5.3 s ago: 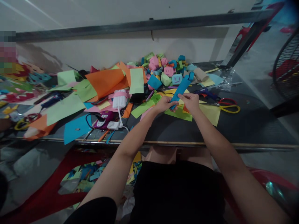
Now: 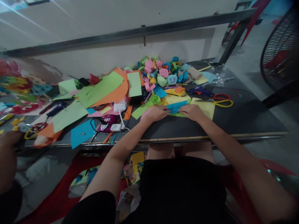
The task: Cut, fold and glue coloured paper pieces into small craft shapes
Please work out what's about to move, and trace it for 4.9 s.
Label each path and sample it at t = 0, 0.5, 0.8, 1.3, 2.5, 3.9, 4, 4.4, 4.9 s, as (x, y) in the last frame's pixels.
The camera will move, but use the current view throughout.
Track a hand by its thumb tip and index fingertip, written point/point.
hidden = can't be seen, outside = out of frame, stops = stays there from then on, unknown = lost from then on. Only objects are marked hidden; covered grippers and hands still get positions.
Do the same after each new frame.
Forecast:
blue paper strip: (177, 106) (174, 106) (175, 106) (177, 106) (175, 110) (179, 112) (179, 112) (178, 111) (182, 110)
left hand: (168, 114)/(169, 112) (167, 110)/(167, 112) (167, 108)/(165, 111) (166, 112)/(170, 110) (166, 111)/(169, 111) (171, 112)/(169, 113) (171, 112)/(169, 113) (170, 110)/(167, 112) (171, 113)/(178, 111)
right hand: (179, 111)/(178, 112) (181, 106)/(180, 108) (181, 106)/(183, 108) (183, 105)/(184, 104) (181, 118)/(178, 117) (185, 112)/(187, 114) (185, 112)/(188, 114) (186, 111)/(189, 115) (185, 108)/(191, 109)

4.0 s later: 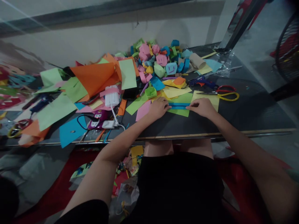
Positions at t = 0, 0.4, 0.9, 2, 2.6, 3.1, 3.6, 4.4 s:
blue paper strip: (178, 106) (178, 105) (182, 105) (176, 103) (179, 101) (177, 103) (176, 104) (171, 101)
left hand: (170, 106)/(167, 107) (169, 104)/(165, 106) (170, 108)/(177, 105) (171, 103)/(171, 106) (168, 105)/(173, 102) (172, 114)/(171, 103) (172, 109)/(169, 106) (171, 93)/(172, 94)
right hand: (185, 107)/(189, 109) (186, 105)/(190, 109) (185, 102)/(192, 102) (180, 101)/(177, 103) (183, 97)/(181, 98) (179, 110)/(175, 101) (182, 102)/(181, 100) (167, 96)/(168, 99)

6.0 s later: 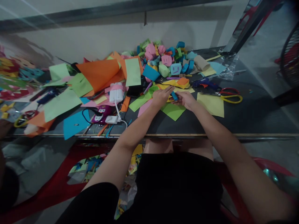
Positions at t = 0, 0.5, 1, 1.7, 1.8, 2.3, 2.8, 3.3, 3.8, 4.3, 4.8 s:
blue paper strip: (174, 96) (174, 91) (172, 93) (174, 90) (175, 90) (176, 89) (176, 90) (175, 92) (175, 96) (173, 96) (174, 94)
left hand: (168, 92)/(174, 88) (169, 89)/(172, 81) (172, 87)/(172, 87) (171, 87)/(171, 89) (171, 88)/(171, 90) (173, 87)/(171, 91) (173, 87)/(172, 92) (173, 90)/(172, 93) (171, 96)/(169, 98) (171, 95)/(169, 96) (173, 94)/(175, 92)
right hand: (173, 90)/(171, 96) (171, 94)/(171, 96) (170, 97)/(171, 99) (175, 91)/(175, 91) (177, 90)/(177, 90) (179, 87)/(179, 88) (179, 87)/(179, 90) (177, 93)/(178, 92) (176, 96)/(178, 98) (173, 96)/(175, 98) (174, 94)/(179, 97)

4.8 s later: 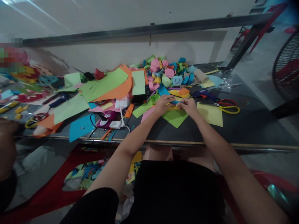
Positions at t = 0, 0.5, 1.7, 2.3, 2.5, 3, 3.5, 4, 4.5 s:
left hand: (174, 103)/(176, 101) (172, 95)/(169, 97) (174, 104)/(174, 106) (173, 100)/(173, 99) (173, 100)/(173, 100) (176, 103)/(178, 97) (173, 99)/(173, 99) (176, 103)/(180, 98) (175, 102)/(178, 100)
right hand: (175, 103)/(179, 106) (183, 96)/(185, 102) (183, 99)/(182, 91) (176, 102)/(174, 101) (176, 102)/(174, 103) (176, 99)/(175, 100) (174, 103)/(173, 105) (178, 102)/(177, 107) (177, 101)/(174, 103)

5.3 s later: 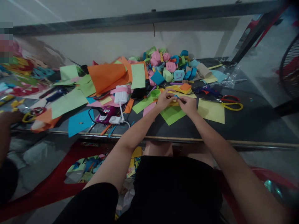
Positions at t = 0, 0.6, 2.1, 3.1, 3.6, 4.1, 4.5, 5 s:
blue paper strip: (176, 96) (175, 99) (178, 99) (179, 98) (178, 96) (180, 98) (181, 97) (183, 96)
right hand: (177, 99)/(176, 99) (177, 100)/(175, 100) (178, 98)/(177, 100) (178, 97)/(179, 99) (178, 96)/(179, 98) (179, 99)/(178, 99) (178, 98)/(178, 99) (180, 97)/(180, 96)

